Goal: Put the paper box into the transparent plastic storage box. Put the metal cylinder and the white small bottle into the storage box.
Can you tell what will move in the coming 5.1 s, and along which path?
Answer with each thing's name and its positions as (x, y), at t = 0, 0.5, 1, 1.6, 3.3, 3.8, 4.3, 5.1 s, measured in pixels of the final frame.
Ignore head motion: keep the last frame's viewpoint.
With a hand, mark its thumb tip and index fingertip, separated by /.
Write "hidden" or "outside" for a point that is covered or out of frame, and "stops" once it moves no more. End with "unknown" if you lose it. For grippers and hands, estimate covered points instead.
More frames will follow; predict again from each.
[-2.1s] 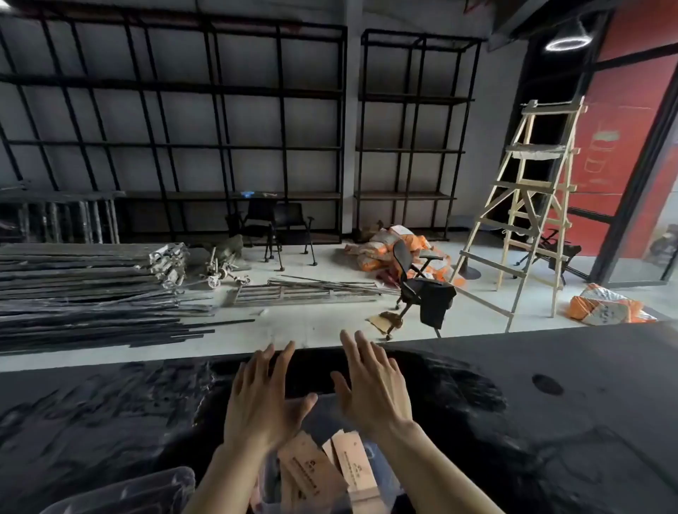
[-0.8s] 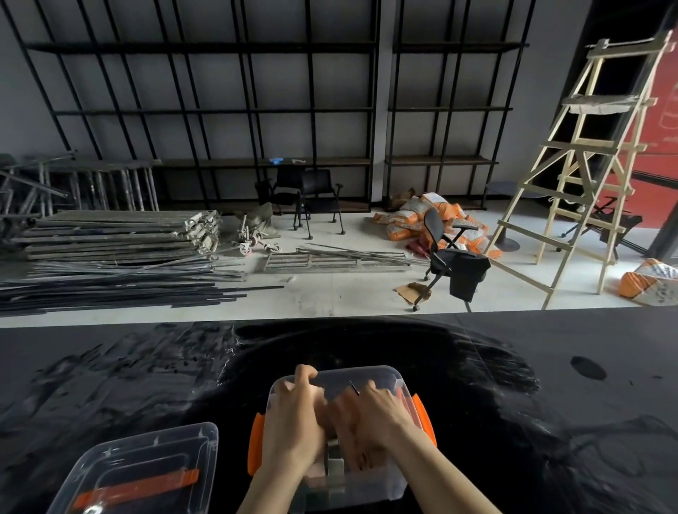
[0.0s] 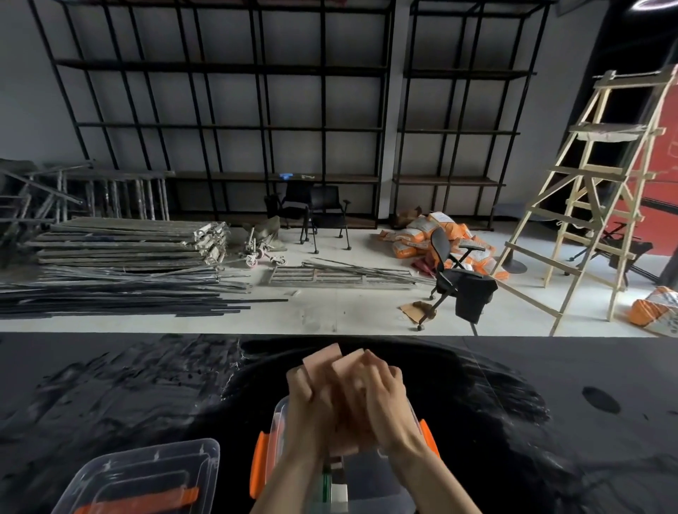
clear plastic storage box with orange latches: (344, 466) (344, 466) (344, 466) (344, 466) (343, 449) (342, 444) (339, 443) (341, 437)
stack of brown paper boxes: (339, 390) (336, 389) (353, 369) (345, 365) (376, 459) (377, 467) (377, 464) (380, 460)
left hand: (339, 372)/(349, 378) (326, 370)/(323, 366) (326, 332)/(330, 361) (299, 337)/(312, 326) (368, 430)/(362, 444) (389, 451)/(385, 447) (375, 457)/(368, 452) (368, 482)/(386, 435)
right hand: (359, 365)/(358, 348) (342, 411)/(349, 381) (366, 367)/(364, 359) (371, 340)/(352, 356) (394, 392)/(397, 416) (395, 387)/(397, 413) (395, 388)/(401, 415) (397, 381)/(401, 402)

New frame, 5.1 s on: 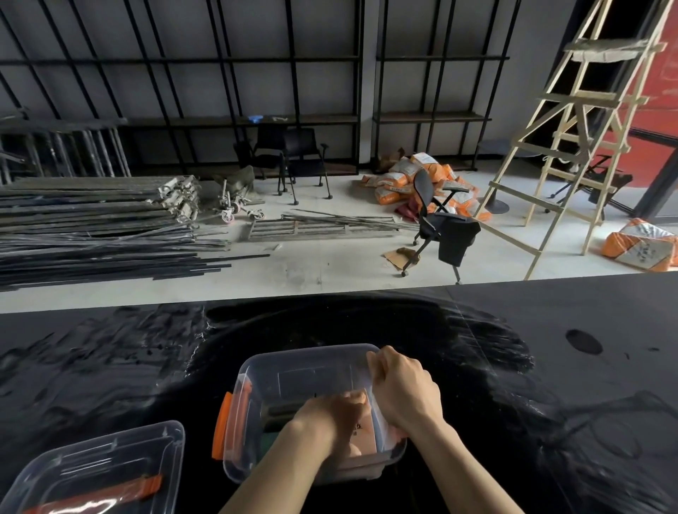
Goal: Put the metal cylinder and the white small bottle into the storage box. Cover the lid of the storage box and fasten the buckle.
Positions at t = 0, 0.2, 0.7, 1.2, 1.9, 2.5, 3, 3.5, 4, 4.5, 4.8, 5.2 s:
clear plastic storage box with orange latches: (312, 413) (314, 414) (318, 417) (318, 417) (318, 416) (237, 460) (236, 437) (312, 417) stops
clear lid with orange handle: (95, 481) (95, 481) (95, 481) (95, 481) (95, 481) (95, 481) (95, 481) (95, 481) (103, 503) (155, 351) (279, 315) (318, 314)
stack of brown paper boxes: (358, 427) (356, 424) (353, 414) stops
metal cylinder: (280, 414) (280, 414) (294, 429) (273, 403) (279, 392) stops
small green bottle with white cap: (270, 442) (270, 442) (270, 442) (270, 442) (278, 443) (178, 513) (197, 475) (278, 439) stops
left hand: (345, 453)/(364, 401) (346, 419)/(356, 398) (290, 397)/(314, 377) (271, 406)/(271, 383) (249, 386)/(249, 363) (157, 445)/(155, 419) (155, 414)/(152, 393) (79, 418)/(81, 397) outside (1, 393)/(9, 374) (177, 318)/(177, 305) (232, 321)/(226, 302)
right hand: (374, 348)/(379, 368) (373, 346)/(380, 354) (337, 428)/(339, 427) (322, 426)/(334, 424) (291, 453)/(297, 423) (178, 512)/(209, 483) (188, 402)/(203, 432) (129, 409)/(136, 408) (128, 482)/(158, 455) (232, 331)/(222, 317) (348, 304)/(349, 293) (384, 318)/(392, 303)

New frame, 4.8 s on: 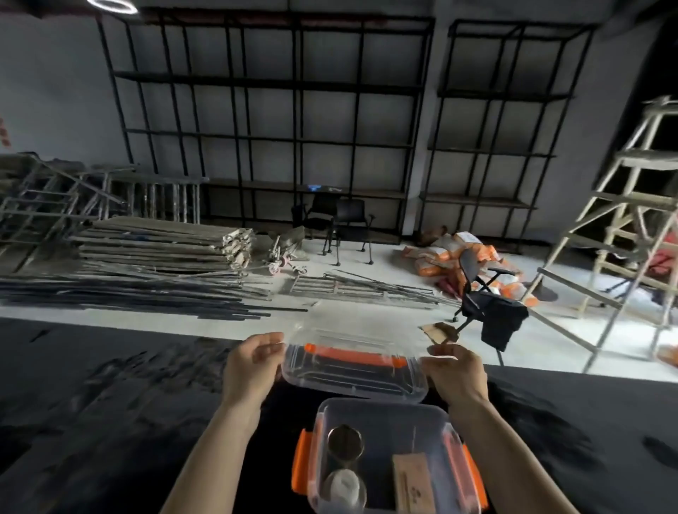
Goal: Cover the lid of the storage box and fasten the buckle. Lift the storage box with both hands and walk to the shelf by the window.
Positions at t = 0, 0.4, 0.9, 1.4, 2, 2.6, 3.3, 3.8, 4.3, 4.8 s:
clear plastic storage box with orange latches: (383, 463) (383, 463) (383, 463) (383, 463) (383, 463) (383, 463) (395, 456) (396, 454) (408, 457) outside
clear lid with orange handle: (355, 366) (395, 371) (388, 333) (387, 364) (390, 443) (393, 441) (395, 425) (395, 424) (407, 425) (588, 482)
stack of brown paper boxes: (413, 483) (413, 483) (413, 483) (413, 483) (413, 483) (413, 483) (413, 483) (413, 483) (432, 468) outside
metal cylinder: (345, 444) (345, 444) (345, 444) (345, 444) (345, 444) (345, 444) (345, 444) (345, 444) (366, 424) (530, 462)
small green bottle with white cap: (344, 490) (344, 490) (344, 490) (344, 490) (344, 490) (344, 490) (344, 490) (344, 490) (364, 465) (523, 503)
left hand: (283, 352)/(283, 341) (324, 362)/(320, 344) (313, 333)/(317, 319) (327, 364)/(315, 344) (334, 420)/(316, 403) (338, 418)/(310, 406) (340, 406)/(321, 397) (334, 387)/(315, 380) (362, 413)/(341, 380) (521, 441)/(500, 398)
right hand: (425, 364)/(426, 354) (461, 383)/(467, 370) (473, 329)/(463, 327) (443, 374)/(456, 355) (451, 426)/(453, 417) (447, 426)/(485, 426) (454, 416)/(464, 390) (449, 399)/(463, 392) (459, 409)/(468, 393) outside

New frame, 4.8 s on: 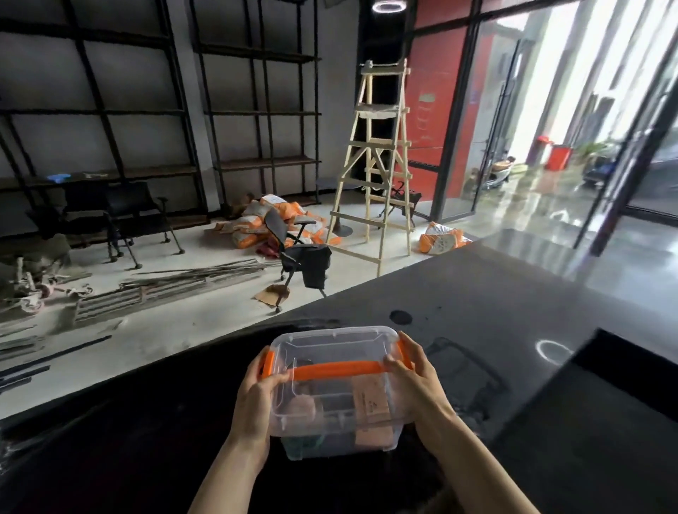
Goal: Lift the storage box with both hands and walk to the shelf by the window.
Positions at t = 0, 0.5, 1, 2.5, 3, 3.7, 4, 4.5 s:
clear plastic storage box with orange latches: (339, 405) outside outside outside outside outside outside outside
clear lid with orange handle: (338, 374) (582, 506) outside outside outside outside outside outside
stack of brown paper boxes: (373, 407) outside outside outside outside outside outside outside
metal cylinder: (304, 383) (529, 486) outside outside outside outside outside outside
small green bottle with white cap: (303, 419) outside outside outside outside outside outside outside
left hand: (289, 372)/(273, 343) (508, 460)/(489, 402) outside outside outside outside outside outside
right hand: (382, 352)/(397, 333) outside outside outside outside outside outside outside

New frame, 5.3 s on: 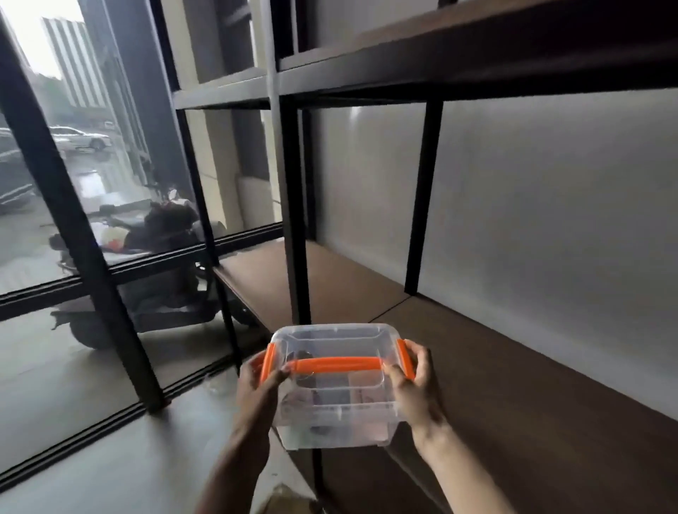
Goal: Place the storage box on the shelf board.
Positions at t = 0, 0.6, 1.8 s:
clear plastic storage box with orange latches: (337, 399) (543, 414) (512, 454)
clear lid with orange handle: (336, 368) (548, 392) (520, 440)
stack of brown paper boxes: (370, 405) (586, 437) (536, 479)
metal cylinder: (301, 371) (513, 370) (493, 412)
small green bottle with white cap: (299, 409) (502, 400) (479, 437)
left hand: (298, 359)/(278, 351) (490, 387)/(490, 350) (469, 428)/(469, 396)
right hand: (381, 359)/(397, 341) (615, 409)/(656, 405) (560, 473)/(614, 483)

